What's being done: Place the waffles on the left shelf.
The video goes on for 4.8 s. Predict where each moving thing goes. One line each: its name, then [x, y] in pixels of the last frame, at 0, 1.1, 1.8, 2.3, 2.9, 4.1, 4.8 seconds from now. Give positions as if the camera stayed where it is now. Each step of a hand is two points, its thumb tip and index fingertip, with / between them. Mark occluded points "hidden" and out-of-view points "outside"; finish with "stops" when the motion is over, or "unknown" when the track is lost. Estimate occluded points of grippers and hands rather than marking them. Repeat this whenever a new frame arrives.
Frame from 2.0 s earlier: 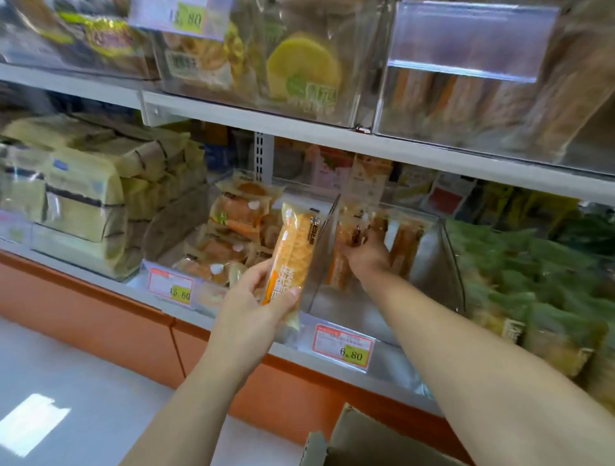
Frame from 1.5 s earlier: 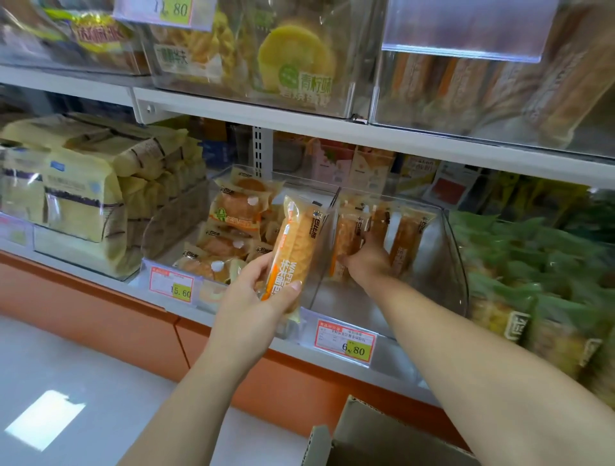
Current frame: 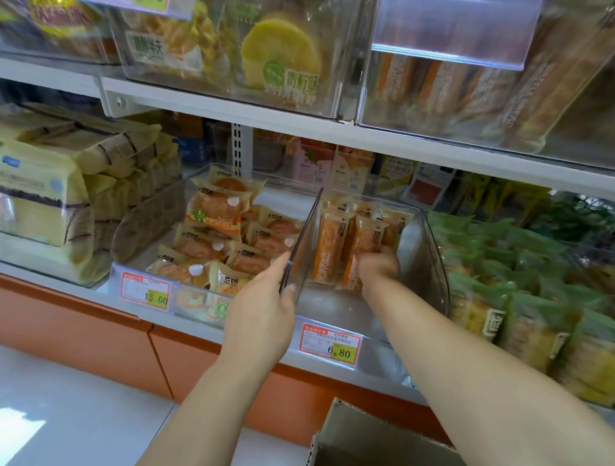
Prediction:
left hand: [288, 278]/[288, 239] [416, 417]/[422, 383] outside outside outside outside outside
right hand: [358, 248]/[365, 246] [461, 426]/[462, 391] outside outside outside outside outside

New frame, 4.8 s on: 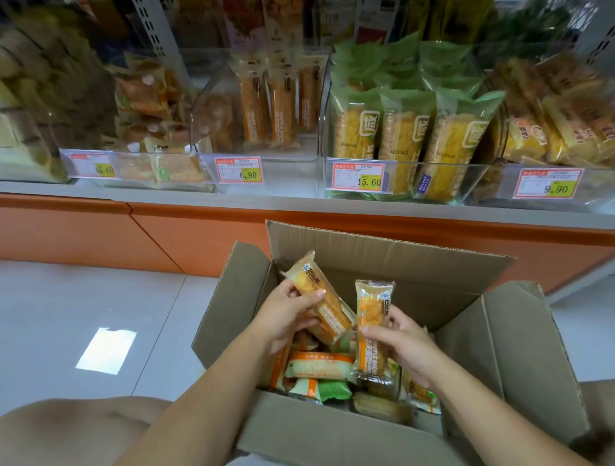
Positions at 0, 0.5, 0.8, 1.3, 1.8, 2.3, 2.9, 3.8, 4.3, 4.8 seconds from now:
orange wrapped waffle: [373, 329] [332, 160] [284, 67] [310, 103] [303, 105] [308, 100] stops
orange wrapped waffle: [320, 299] [253, 165] [208, 116] [204, 119] [202, 118] [255, 81] [248, 121] [243, 117] stops
orange wrapped waffle: hidden hidden hidden hidden hidden hidden hidden [311, 317] [328, 320] [346, 325]
orange wrapped waffle: hidden hidden hidden hidden hidden hidden hidden [275, 348] [295, 328] [319, 328]
left hand: [323, 296]/[318, 281] [262, 153]/[264, 140] [214, 100]/[213, 89] [208, 107]/[209, 97] [204, 103]/[210, 94] [197, 96]/[175, 70] [195, 120]/[189, 90] [286, 315]/[281, 302] [295, 346]/[287, 303] [344, 335]/[330, 310]
right hand: [359, 332]/[361, 316] [317, 154]/[334, 129] [267, 60]/outside [295, 99]/[309, 49] [282, 87]/[287, 53] [242, 94]/[265, 80] [238, 134]/[261, 130] [345, 323]/[340, 312] [328, 340]/[335, 317] [348, 322]/[336, 313]

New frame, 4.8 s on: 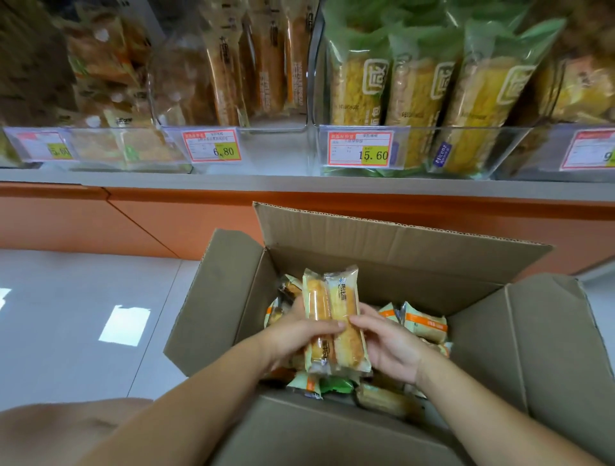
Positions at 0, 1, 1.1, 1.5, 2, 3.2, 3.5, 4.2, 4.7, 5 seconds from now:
orange wrapped waffle: [348, 321] [347, 255] [304, 190] [232, 13] [264, 84] [259, 85] stops
orange wrapped waffle: [318, 324] [268, 271] [224, 232] [135, 138] [113, 99] [182, 43] [259, 11] [289, 77] [279, 91] [286, 94]
left hand: [345, 333]/[331, 302] [277, 272]/[289, 226] [239, 238]/[247, 199] [156, 141]/[160, 112] [134, 105]/[130, 71] [168, 23]/outside [207, 0]/outside [175, 50]/[174, 29] [174, 53]/[176, 32] [175, 55]/[174, 30]
right hand: [350, 317]/[337, 305] [340, 239]/[343, 208] [315, 179]/[318, 143] [221, 2]/outside [256, 74]/[287, 68] [182, 62]/outside outside [259, 63]/[267, 23] [244, 54]/[245, 3] [273, 67]/[275, 15]

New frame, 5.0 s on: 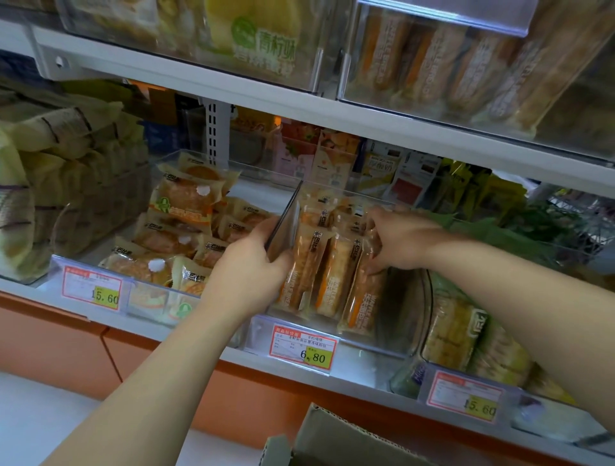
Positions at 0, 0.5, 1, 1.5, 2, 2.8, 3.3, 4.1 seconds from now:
orange wrapped waffle: outside outside outside outside outside outside outside [343, 461]
left hand: [290, 244]/[292, 220] [296, 241]/[290, 219] outside outside outside outside outside outside/[351, 412]
right hand: [363, 267]/[369, 225] [390, 234]/[392, 204] outside outside outside outside outside outside

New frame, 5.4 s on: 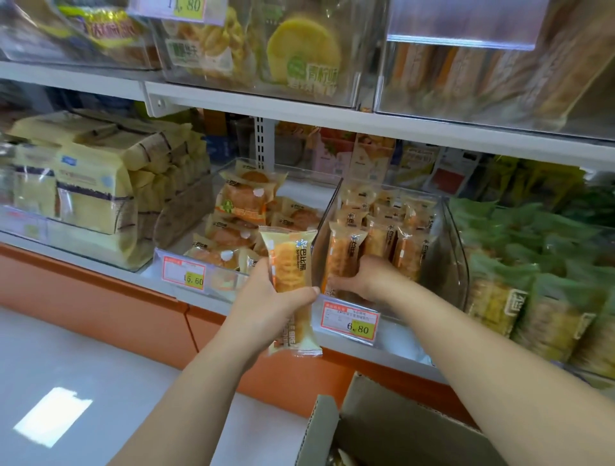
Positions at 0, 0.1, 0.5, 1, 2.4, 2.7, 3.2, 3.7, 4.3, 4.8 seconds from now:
orange wrapped waffle: [292, 289] [291, 286] [334, 275] [376, 274] stops
orange wrapped waffle: outside outside outside outside outside outside outside outside outside [463, 463]
left hand: [318, 287]/[299, 266] [318, 285]/[298, 266] [362, 285]/[350, 261] [318, 273]/[310, 227] outside outside outside outside outside outside/[441, 414]
right hand: [326, 283]/[345, 279] [326, 283]/[344, 280] [335, 251]/[333, 250] [373, 264]/[393, 236] outside outside outside outside outside [565, 406]/[569, 361]

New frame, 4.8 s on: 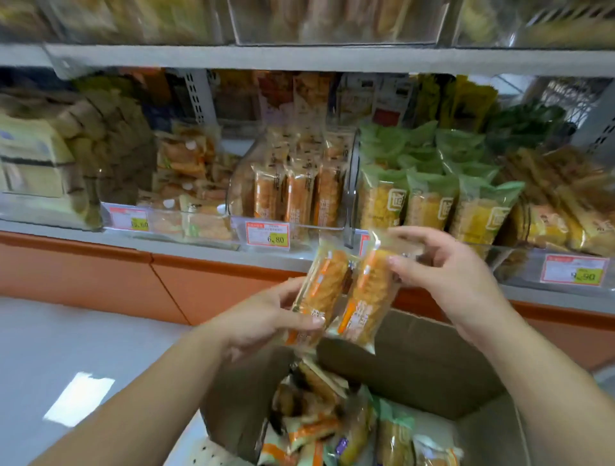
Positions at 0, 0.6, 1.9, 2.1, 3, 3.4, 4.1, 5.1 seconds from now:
orange wrapped waffle: [372, 291] [326, 202] stops
orange wrapped waffle: [318, 296] [244, 207] [239, 207] [247, 203] [263, 203] stops
orange wrapped waffle: [319, 380] [319, 380] [319, 380] [319, 380] [319, 380] [319, 380] [318, 380] [377, 415]
orange wrapped waffle: hidden hidden hidden hidden hidden hidden [315, 402] [347, 385]
left hand: [319, 320]/[326, 283] [255, 234]/[256, 205] [251, 227]/[253, 204] [257, 223]/[262, 204] [228, 199]/[227, 170] [228, 214]/[231, 185] [303, 406]/[308, 382] [342, 400]/[350, 376]
right hand: [385, 249]/[386, 217] [318, 179]/[318, 161] [317, 203]/[322, 155] [275, 181]/[271, 148] [252, 218]/[270, 196] [292, 199]/[304, 191] [336, 397]/[339, 376] [383, 427]/[372, 416]

